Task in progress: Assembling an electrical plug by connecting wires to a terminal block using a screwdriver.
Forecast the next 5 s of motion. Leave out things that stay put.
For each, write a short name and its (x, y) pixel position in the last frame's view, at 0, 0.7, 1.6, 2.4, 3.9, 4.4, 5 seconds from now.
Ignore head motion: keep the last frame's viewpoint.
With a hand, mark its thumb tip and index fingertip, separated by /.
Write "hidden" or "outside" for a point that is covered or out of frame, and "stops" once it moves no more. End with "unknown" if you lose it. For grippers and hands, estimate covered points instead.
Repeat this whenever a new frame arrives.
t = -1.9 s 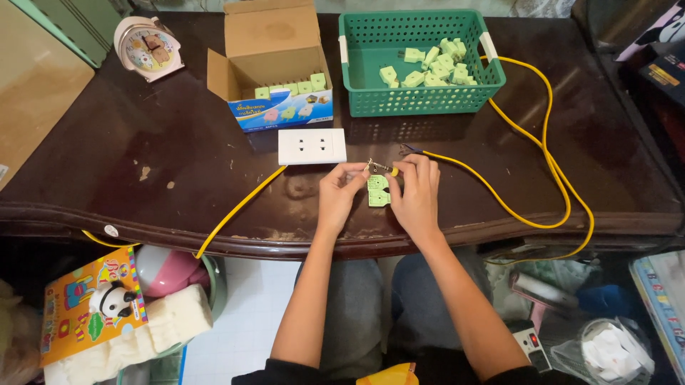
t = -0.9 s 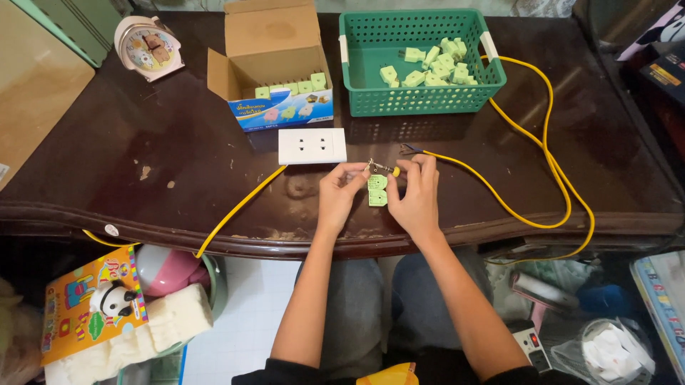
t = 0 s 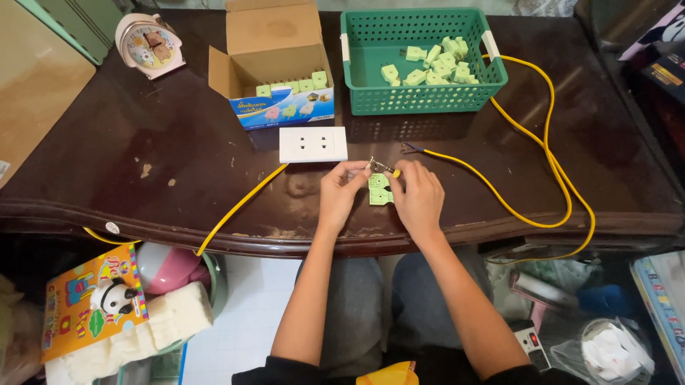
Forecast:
red and yellow screwdriver: (397, 173) (397, 168) (397, 170) (399, 168) (459, 150) stops
right hand: (385, 175)/(398, 171) (392, 171)/(397, 163) (393, 174)/(398, 165) (391, 172)/(397, 164) (406, 171)/(411, 167) (399, 176)/(406, 173) (407, 177)/(407, 172)

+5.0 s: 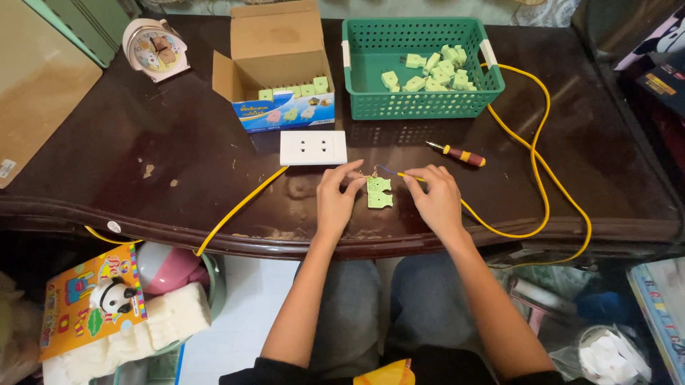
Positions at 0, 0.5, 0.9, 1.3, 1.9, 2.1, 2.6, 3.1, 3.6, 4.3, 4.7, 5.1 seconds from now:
light green plug cover shell: (380, 200) (380, 200) (380, 200) (380, 200) (380, 200) (380, 200) (380, 200) (380, 200) (380, 200) (379, 206) (382, 184) (382, 184)
left hand: (365, 181)/(362, 163) (356, 183)/(348, 184) (353, 180)/(348, 180) (352, 183)/(351, 177) (355, 181)/(355, 171) (359, 178)/(365, 174) (358, 182)/(365, 185) (363, 186)/(364, 191) (371, 198)/(368, 191) (379, 216)/(377, 200) (379, 191)/(377, 182) (377, 190)/(379, 183)
right hand: (406, 180)/(406, 175) (404, 181)/(402, 177) (397, 186)/(395, 183) (397, 186)/(395, 184) (396, 192)/(393, 189) (402, 189)/(400, 186) (404, 189)/(404, 186) (404, 189)/(403, 188) (403, 189)/(403, 187) (402, 189)/(402, 187) (403, 191)/(402, 188) (392, 198)/(392, 176)

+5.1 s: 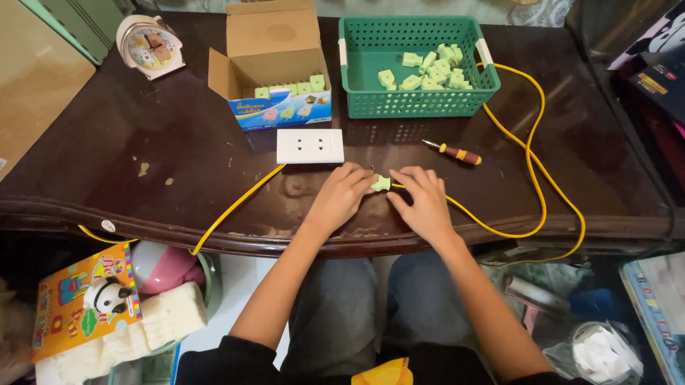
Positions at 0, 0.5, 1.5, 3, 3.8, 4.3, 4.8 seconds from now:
light green plug base shell: (380, 185) (390, 168) (373, 173) (355, 152) (356, 154) stops
light green plug cover shell: (380, 183) (390, 166) (373, 170) (355, 151) (357, 152) stops
small brass plug prong: hidden hidden (364, 160) (356, 138) stops
left hand: (375, 189)/(377, 182) (377, 183)/(371, 170) (376, 173)/(361, 168) (356, 160)/(354, 152) (358, 160)/(358, 152) stops
right hand: (391, 196)/(390, 175) (393, 174)/(397, 171) (380, 176)/(374, 174) (372, 171)/(376, 168) (366, 156)/(366, 152) (367, 157)/(369, 153) (455, 160)/(463, 142)

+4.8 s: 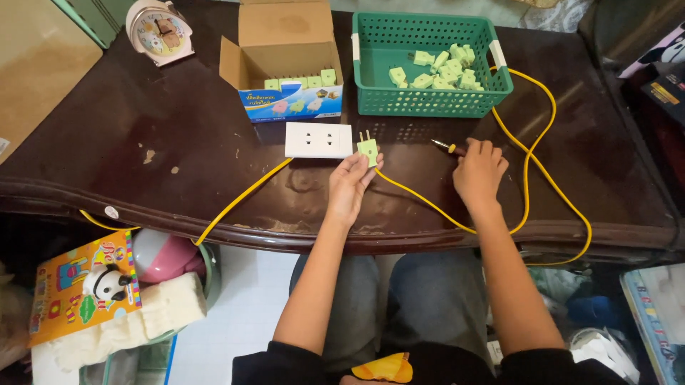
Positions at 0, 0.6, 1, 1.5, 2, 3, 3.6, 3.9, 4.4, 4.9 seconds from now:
red and yellow screwdriver: (459, 151) (400, 165) (399, 164) (401, 168) (399, 163) (401, 167) (402, 173) stops
small brass plug prong: (368, 135) (366, 136) (365, 136) (372, 140) (373, 140) (377, 144) stops
left hand: (366, 156)/(369, 151) (366, 158)/(366, 152) (366, 159)/(365, 151) (369, 163)/(366, 152) (372, 162)/(369, 152) stops
right hand: (461, 162)/(470, 145) (394, 174)/(398, 164) (394, 170)/(396, 163) (385, 179)/(396, 153) (394, 163)/(399, 166) (386, 164)/(395, 157) (396, 160)/(401, 178) (388, 186)/(403, 175) (390, 163)/(394, 164) (395, 162)/(400, 183)

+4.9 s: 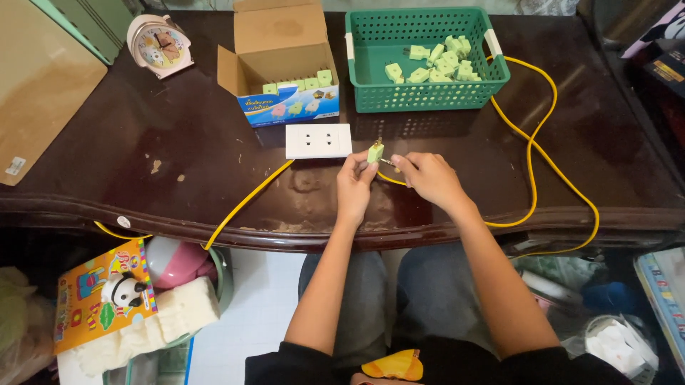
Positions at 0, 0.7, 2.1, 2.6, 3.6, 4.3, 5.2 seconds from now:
red and yellow screwdriver: (401, 169) (402, 175) (413, 161) (436, 141) (444, 146) stops
yellow cable with stripped wires: (531, 139) (532, 139) (533, 138) (533, 137) (519, 124) (511, 116) (518, 118)
light green plug base shell: (374, 153) (377, 154) (369, 151) (367, 153) (351, 130) (337, 128) (337, 134)
light green plug cover shell: (377, 154) (379, 155) (370, 149) (369, 152) (350, 132) (336, 130) (336, 137)
small brass plug prong: (380, 141) (384, 142) (368, 135) (362, 138) hidden hidden hidden
left hand: (376, 162)/(373, 151) (376, 163)/(376, 151) (371, 157)/(367, 144) (369, 153)/(363, 140) (344, 155)/(290, 121) (344, 159)/(296, 126) (336, 161)/(294, 128)
right hand: (395, 157)/(402, 178) (392, 166)/(395, 185) (407, 158)/(406, 162) (425, 147)/(433, 134) (344, 134)/(350, 125) (328, 134)/(337, 123) (328, 146)/(340, 127)

